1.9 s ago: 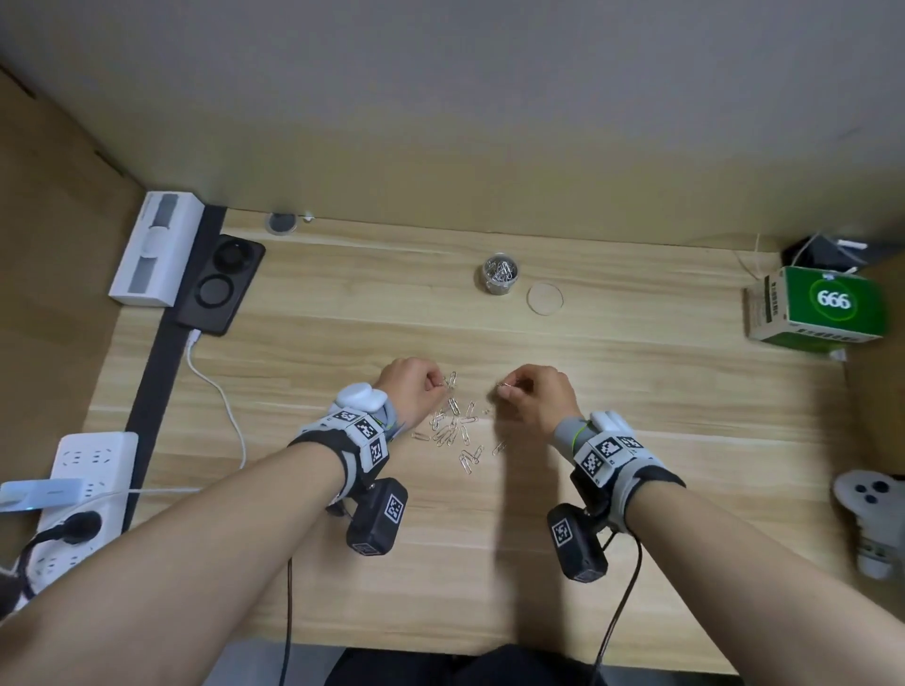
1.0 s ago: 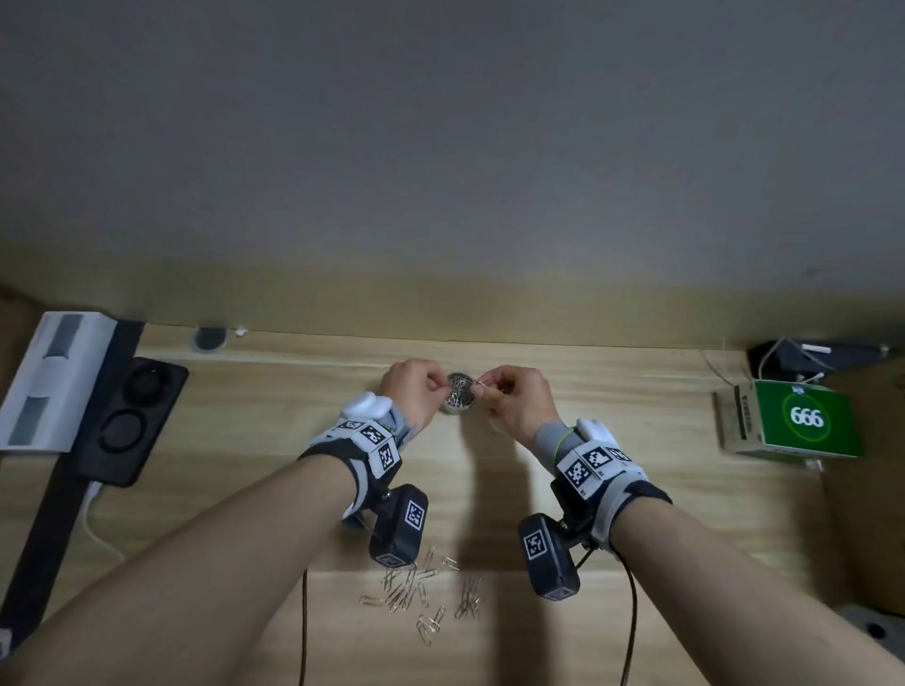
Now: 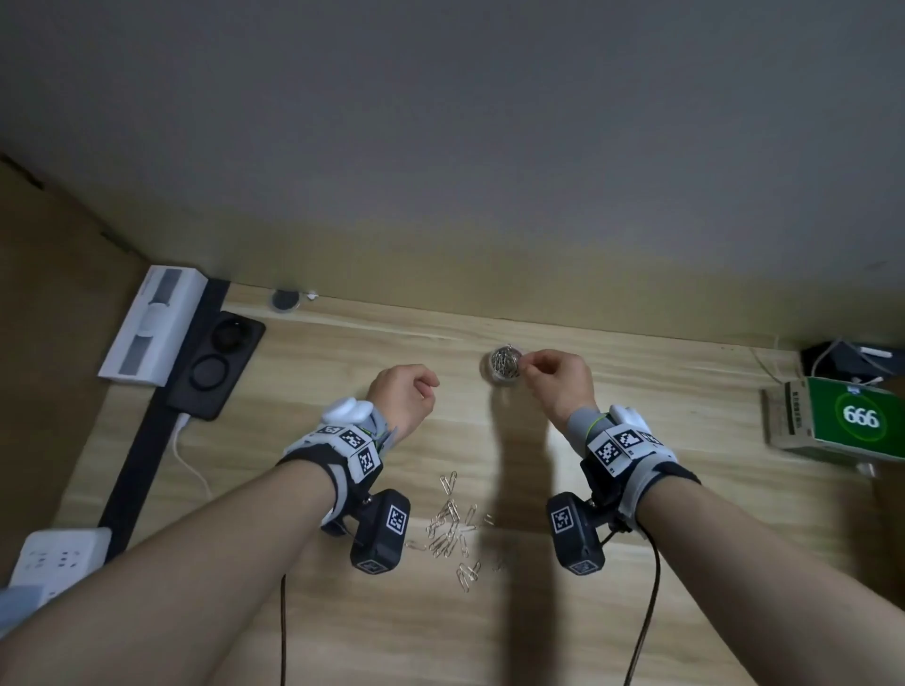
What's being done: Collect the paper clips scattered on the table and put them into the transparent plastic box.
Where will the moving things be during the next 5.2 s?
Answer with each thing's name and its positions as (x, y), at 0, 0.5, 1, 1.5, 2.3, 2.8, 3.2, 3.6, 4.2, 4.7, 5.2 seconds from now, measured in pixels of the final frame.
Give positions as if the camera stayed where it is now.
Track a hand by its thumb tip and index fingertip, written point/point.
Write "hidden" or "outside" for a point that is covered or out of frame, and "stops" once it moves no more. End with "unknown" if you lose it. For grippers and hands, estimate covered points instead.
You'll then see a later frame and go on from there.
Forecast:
left hand: (426, 398)/(438, 391) (447, 540)/(442, 496) (422, 565)/(426, 538) (427, 535)/(432, 542) (450, 555)/(443, 536) (444, 534)/(436, 535) (464, 475)/(456, 476) (500, 378)/(497, 380) (496, 371)/(511, 357) (446, 393)/(459, 386) (461, 501)/(464, 489)
right hand: (518, 367)/(514, 368) (512, 514)/(518, 511) (502, 573)/(508, 567) (490, 548)/(503, 549) (486, 556)/(496, 544) (499, 534)/(508, 538) (516, 481)/(511, 473) (530, 377)/(523, 382) (546, 386)/(529, 370) (530, 375)/(530, 378) (499, 486)/(500, 493)

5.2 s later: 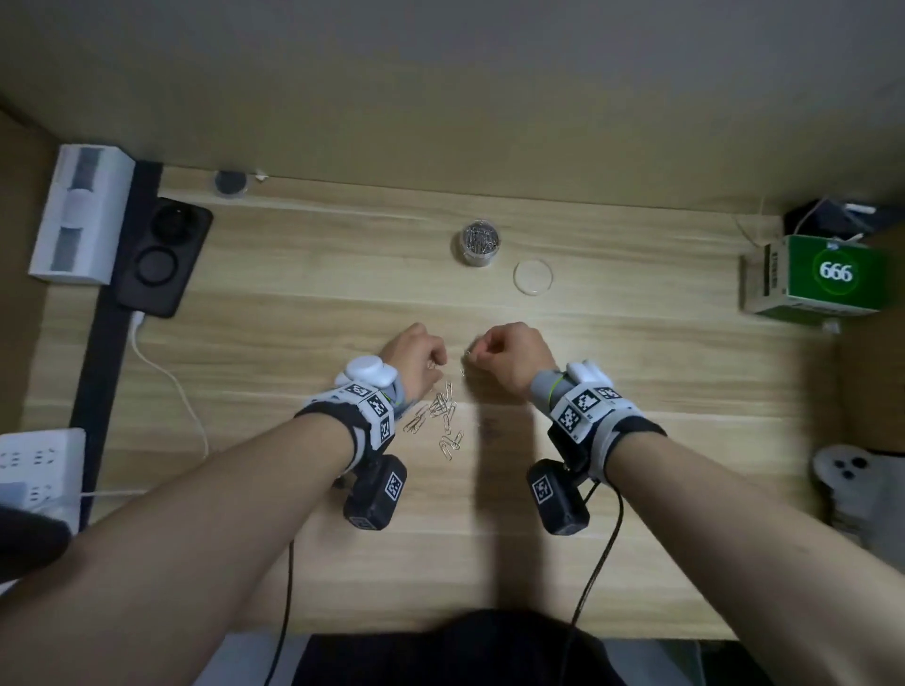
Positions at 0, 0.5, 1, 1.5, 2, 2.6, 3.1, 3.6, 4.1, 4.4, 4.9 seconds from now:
left hand: (439, 377)/(442, 365) (432, 397)/(429, 353) (445, 392)/(440, 368) (430, 401)/(427, 399) (405, 387)/(413, 387) (459, 243)/(467, 238) (468, 230)/(475, 219) (476, 230)/(481, 222) (433, 231)/(457, 220) (398, 248)/(417, 231) (379, 300)/(396, 283)
right hand: (476, 359)/(477, 364) (459, 378)/(466, 377) (485, 403)/(495, 395) (481, 436)/(488, 427) (480, 419)/(483, 416) (505, 242)/(504, 242) (499, 230)/(499, 227) (513, 238)/(514, 235) (497, 236)/(499, 229) (496, 228)/(488, 227) (491, 244)/(489, 224)

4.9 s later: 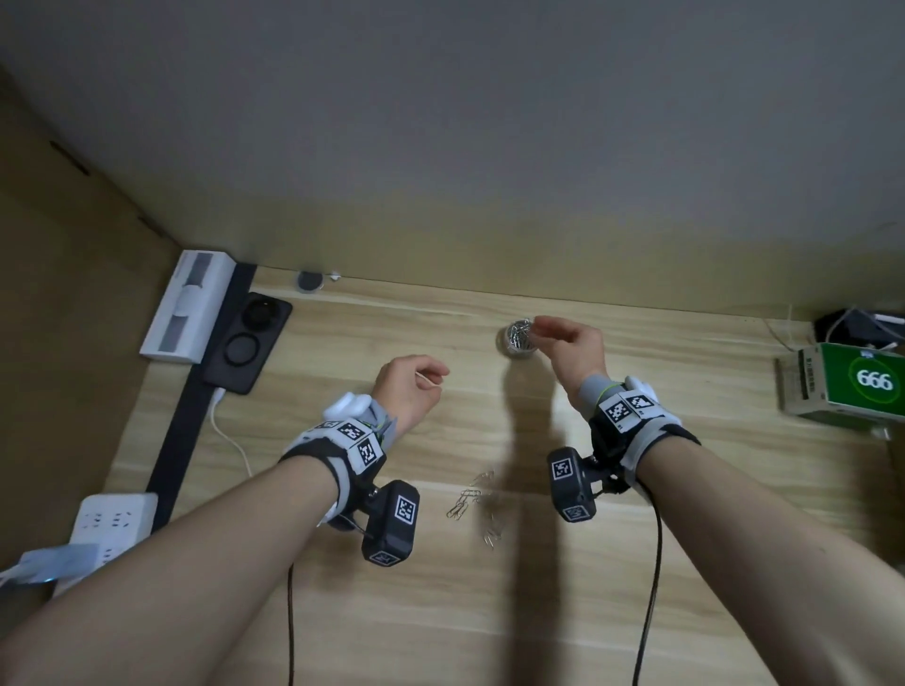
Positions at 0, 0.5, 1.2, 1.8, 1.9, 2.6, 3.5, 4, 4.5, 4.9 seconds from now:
left hand: (433, 390)/(449, 377) (453, 441)/(463, 431) (461, 511)/(463, 507) (468, 515)/(464, 496) (470, 516)/(466, 494) (458, 507)/(461, 514) (449, 507)/(452, 513) (459, 505)/(454, 506) (447, 494)/(450, 499) (500, 365)/(502, 366)
right hand: (535, 343)/(534, 326) (545, 399)/(541, 389) (524, 516)/(527, 519) (520, 496)/(520, 498) (524, 495)/(520, 498) (519, 491)/(521, 491) (541, 493)/(529, 491) (548, 488)/(547, 490) (549, 471)/(549, 477) (561, 369)/(558, 366)

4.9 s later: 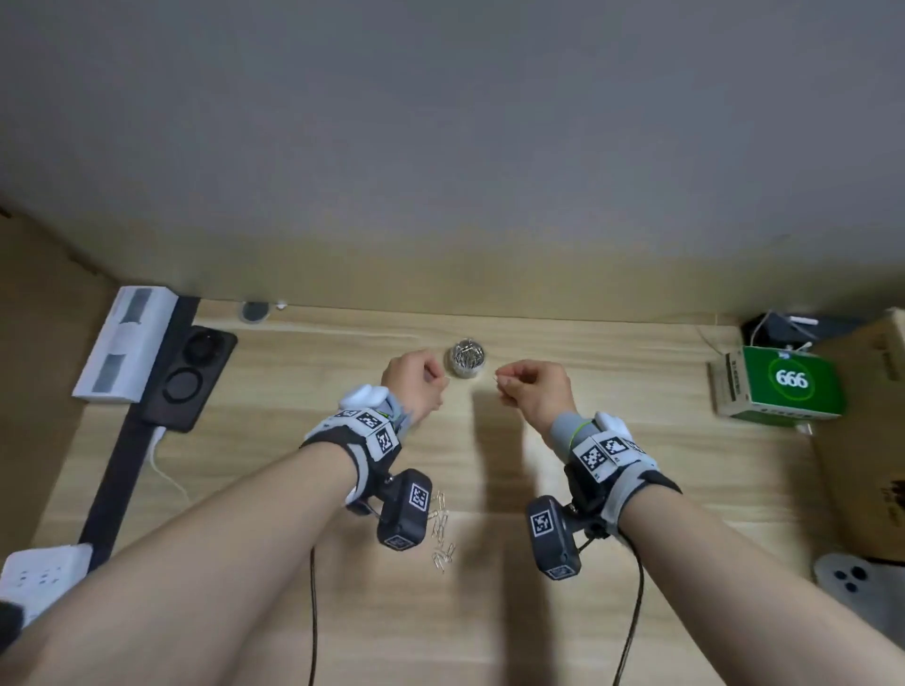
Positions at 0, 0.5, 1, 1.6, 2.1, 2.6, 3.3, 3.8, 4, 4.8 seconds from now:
bunch of silver paper clips: (441, 532) (441, 532) (441, 532) (441, 532) (441, 532) (441, 532) (417, 518) (399, 512) (401, 509) (444, 514)
left hand: (442, 383)/(443, 384) (460, 356)/(466, 346) (452, 351)/(454, 348) (398, 387)/(409, 381) (416, 523)/(422, 486) (439, 535)/(444, 502) (353, 521)/(369, 514) (374, 516)/(378, 505) (395, 514)/(379, 490) (460, 529)/(448, 499)
right hand: (503, 383)/(499, 381) (487, 343)/(482, 337) (487, 343)/(474, 334) (481, 357)/(465, 344) (452, 512)/(460, 481) (445, 569)/(472, 530) (423, 529)/(428, 499) (431, 513)/(437, 515) (461, 498)/(467, 504) (506, 492)/(512, 499)

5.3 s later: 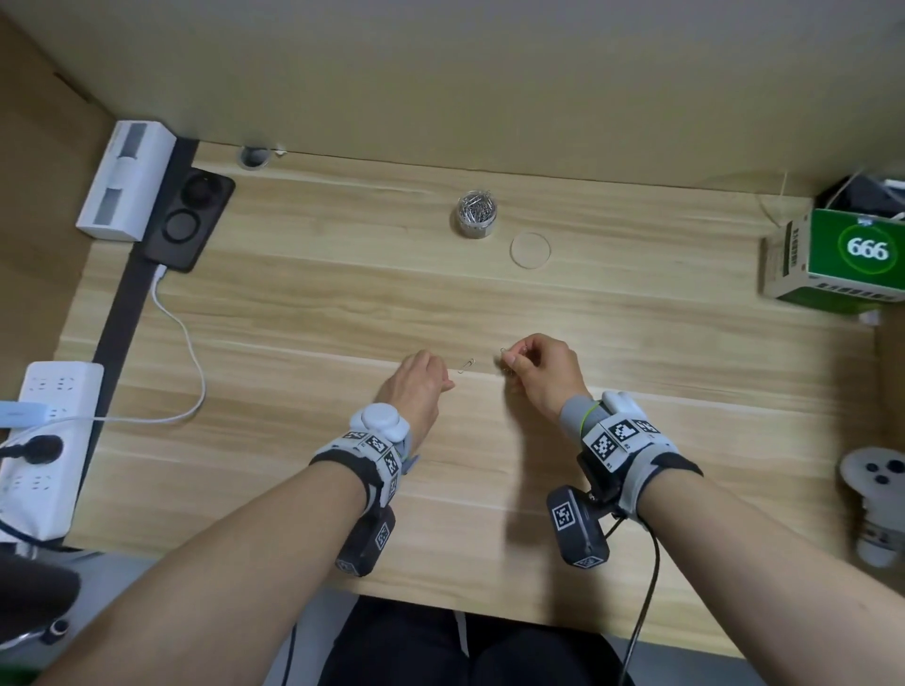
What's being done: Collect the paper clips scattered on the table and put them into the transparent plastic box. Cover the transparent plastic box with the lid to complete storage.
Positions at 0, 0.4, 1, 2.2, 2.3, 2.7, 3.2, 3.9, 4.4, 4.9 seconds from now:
bunch of silver paper clips: (444, 379) (432, 365) (481, 201) (470, 205) stops
single silver paper clip: hidden (432, 407) (432, 407) (432, 407) (432, 407) (432, 407) (435, 410) (443, 237) (468, 195) hidden
left hand: (448, 378)/(439, 380) (433, 359)/(429, 364) (484, 192)/(478, 195) (414, 207)/(413, 213) (412, 208)/(410, 216) (413, 286)/(414, 285) (434, 411)/(430, 406) (434, 238)/(432, 238) (463, 200)/(462, 197) (465, 199)/(457, 201)
right hand: (506, 354)/(510, 359) (502, 342)/(506, 349) (521, 239)/(525, 244) (467, 191)/(470, 195) (469, 192)/(470, 191) (475, 267)/(472, 267) (472, 382)/(469, 383) (493, 240)/(497, 245) (505, 195)/(499, 200) (491, 213)/(498, 210)

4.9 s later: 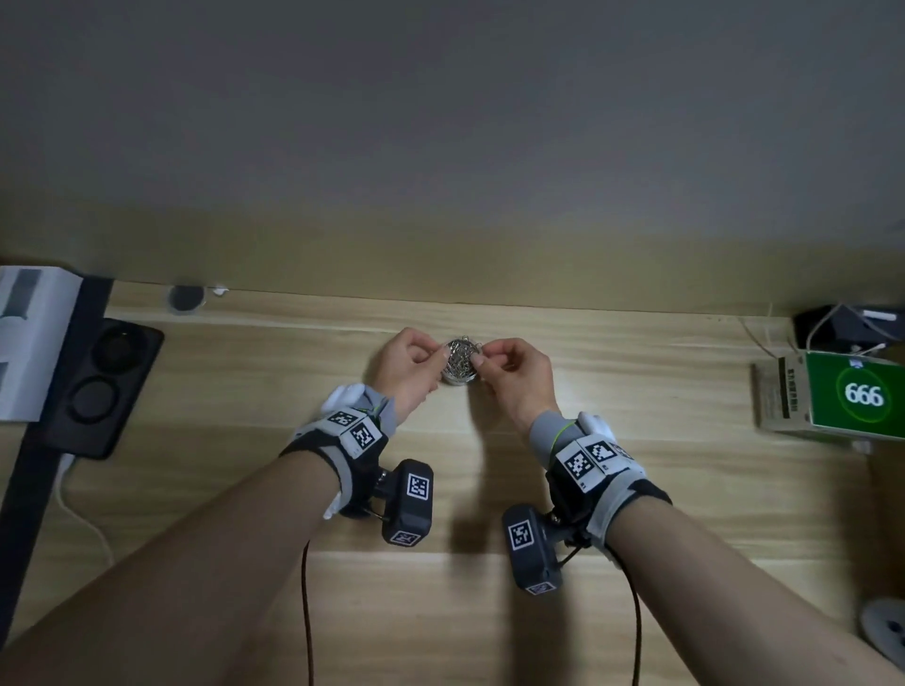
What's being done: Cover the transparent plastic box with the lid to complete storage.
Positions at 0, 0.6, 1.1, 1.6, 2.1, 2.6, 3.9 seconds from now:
clear round plastic lid: hidden (522, 394) (515, 392) (499, 376) (453, 362) (441, 368) (475, 403)
round transparent plastic box: (460, 361) (460, 361) (460, 361) (460, 361) (460, 361) (441, 371) (475, 405)
bunch of silver paper clips: (460, 358) (460, 358) (460, 358) (460, 358) (460, 358) (441, 368) (476, 403)
left hand: (446, 350)/(437, 352) (471, 393)/(478, 342) (427, 392)/(473, 348) (434, 375)/(435, 324) (411, 369)/(422, 347) (429, 364)/(425, 352) (464, 389)/(464, 394)
right hand: (475, 360)/(483, 357) (506, 403)/(536, 367) (498, 413)/(521, 374) (484, 397)/(507, 356) (434, 391)/(456, 339) (455, 360)/(457, 355) (492, 388)/(480, 386)

